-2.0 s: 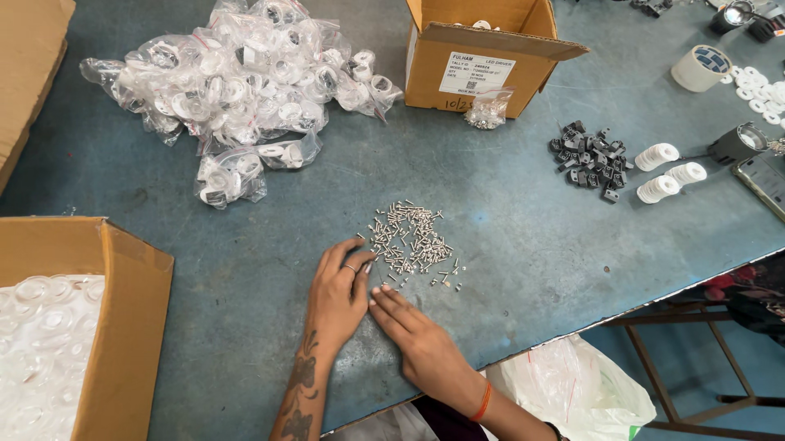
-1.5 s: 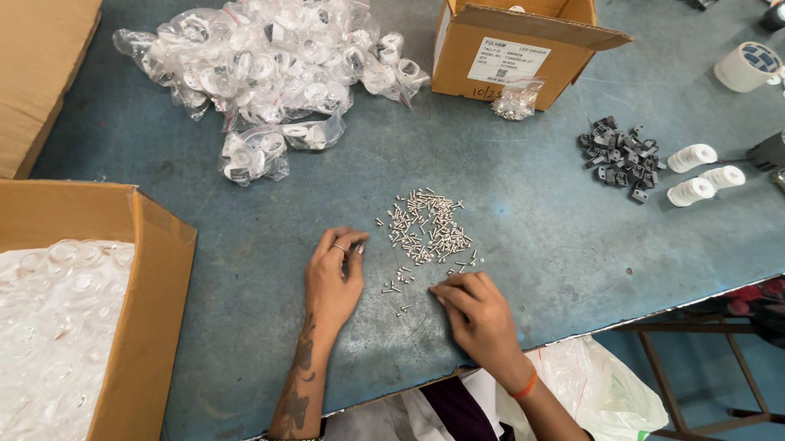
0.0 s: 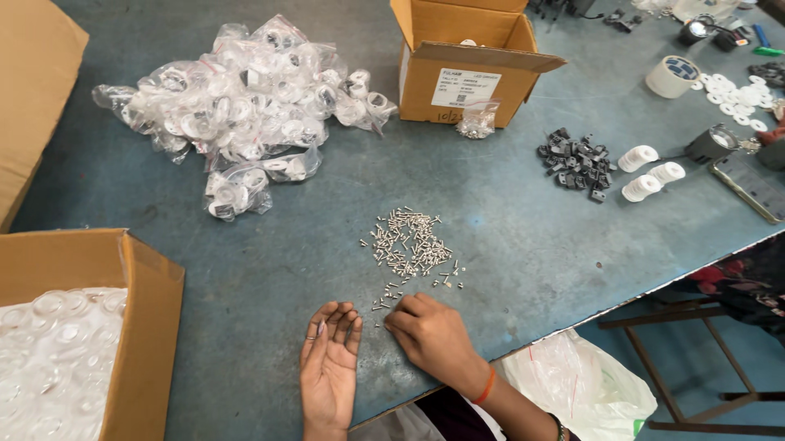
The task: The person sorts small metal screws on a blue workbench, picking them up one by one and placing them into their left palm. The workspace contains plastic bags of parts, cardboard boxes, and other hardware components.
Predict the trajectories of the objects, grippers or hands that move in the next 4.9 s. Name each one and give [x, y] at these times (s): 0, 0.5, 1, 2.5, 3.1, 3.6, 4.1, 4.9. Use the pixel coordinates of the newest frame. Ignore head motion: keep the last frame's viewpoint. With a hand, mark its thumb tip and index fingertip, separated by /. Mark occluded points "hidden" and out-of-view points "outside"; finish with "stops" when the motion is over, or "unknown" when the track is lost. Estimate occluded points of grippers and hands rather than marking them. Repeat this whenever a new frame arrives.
left hand: [323, 327]/[334, 306] [342, 322]/[361, 300] [334, 302]/[343, 280] [368, 291]/[368, 280] [332, 287]/[345, 276] [307, 290]/[329, 270] stops
right hand: [388, 329]/[391, 326] [363, 358]/[368, 347] [420, 283]/[413, 275] [422, 278]/[417, 271] [397, 289]/[395, 283] [376, 302]/[374, 296] [383, 327]/[380, 319] [387, 298]/[382, 293]

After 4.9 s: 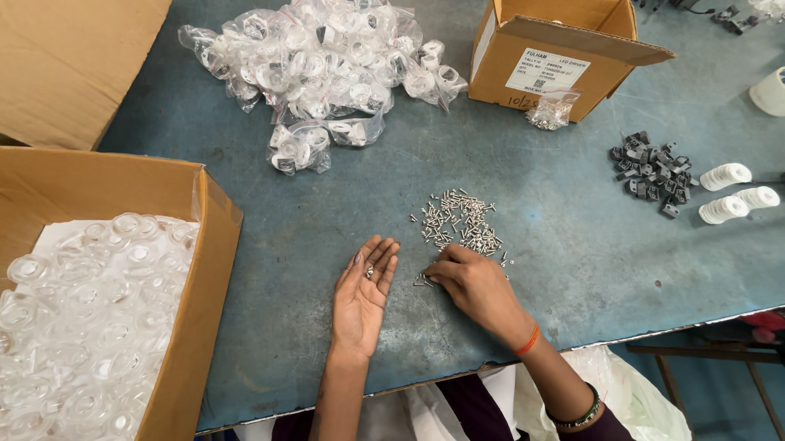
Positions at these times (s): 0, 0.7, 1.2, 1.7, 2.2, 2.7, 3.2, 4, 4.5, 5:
handful of small metal screws: [369, 271] [388, 275] [380, 272] [379, 272] [379, 271] [386, 273] [384, 274] [383, 276] [385, 279] [377, 273]
left hand: [359, 256]/[378, 238] [368, 254]/[400, 244] [365, 256]/[392, 242] [365, 255]/[390, 242] [364, 255]/[391, 240] [372, 256]/[400, 246] [371, 256]/[398, 244] [369, 256]/[396, 245] [370, 259]/[397, 245] [359, 257]/[387, 242]
right hand: [434, 279]/[429, 273] [412, 271]/[402, 257] [429, 280]/[424, 275] [459, 261]/[463, 259] [436, 272]/[431, 263] [434, 257]/[429, 249] [441, 274]/[436, 264] [443, 279]/[437, 268] [399, 280]/[394, 266] [421, 324]/[408, 318]

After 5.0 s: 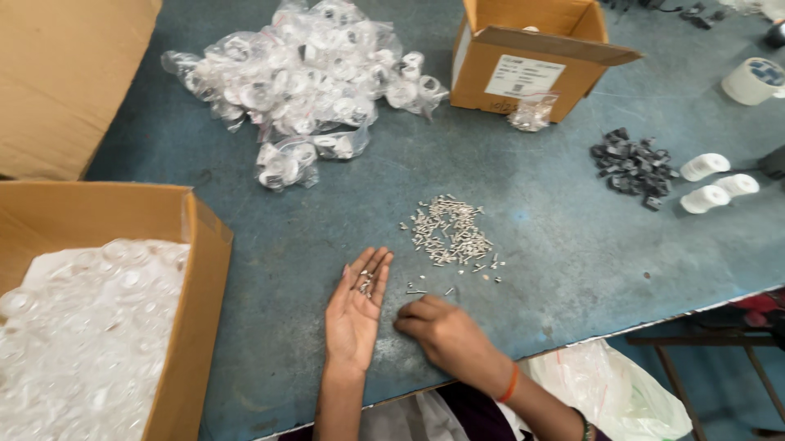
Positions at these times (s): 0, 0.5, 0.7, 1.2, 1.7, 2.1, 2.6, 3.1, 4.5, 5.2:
handful of small metal screws: [364, 283] [379, 288] [379, 288] [382, 288] [379, 288] stops
left hand: [345, 268]/[373, 251] [362, 270]/[392, 259] [362, 271]/[389, 258] stops
right hand: [411, 331]/[397, 326] [428, 293]/[423, 282] [495, 286]/[495, 277] [516, 285]/[510, 272] [491, 279]/[479, 269] [503, 278]/[495, 270] [498, 285]/[489, 276] [478, 285]/[470, 271] [463, 288]/[456, 278] [409, 279]/[397, 267]

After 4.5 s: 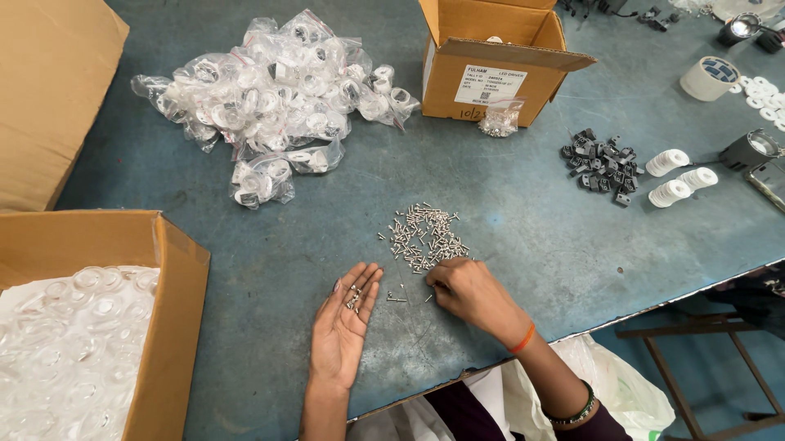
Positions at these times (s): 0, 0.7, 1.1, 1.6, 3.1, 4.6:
right hand: [440, 292]/[433, 282] [384, 286]/[371, 275] [455, 285]/[446, 277] [384, 309]/[370, 299] [435, 264]/[434, 255] [429, 276]/[421, 272]

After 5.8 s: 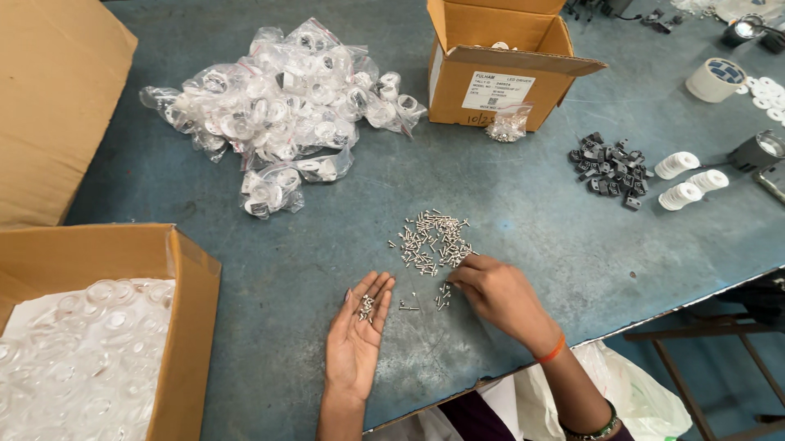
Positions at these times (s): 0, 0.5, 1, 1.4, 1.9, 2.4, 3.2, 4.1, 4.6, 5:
right hand: [459, 284]/[450, 280] [436, 302]/[439, 300] [439, 302]/[435, 296] [436, 301]/[436, 295] [458, 282]/[450, 277] [464, 308]/[461, 299] [481, 289]/[470, 279] [460, 288]/[453, 280] [426, 290]/[417, 283] [447, 274]/[432, 262]

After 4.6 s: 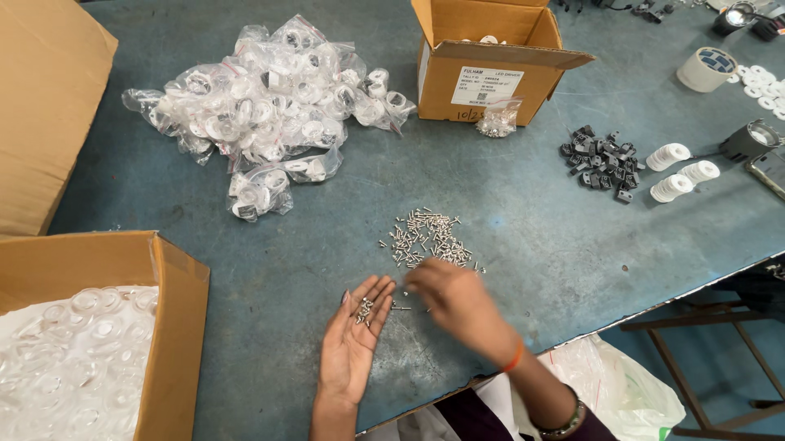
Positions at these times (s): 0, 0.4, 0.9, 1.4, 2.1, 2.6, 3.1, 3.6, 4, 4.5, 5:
right hand: [414, 291]/[405, 284] [436, 273]/[421, 262] [450, 269]/[438, 264] [431, 281]/[433, 279] [432, 271]/[430, 266] [380, 314]/[371, 301] [435, 278]/[437, 274] [433, 271]/[426, 264] [436, 266]/[430, 262] [426, 276]/[425, 271] [387, 292]/[378, 284]

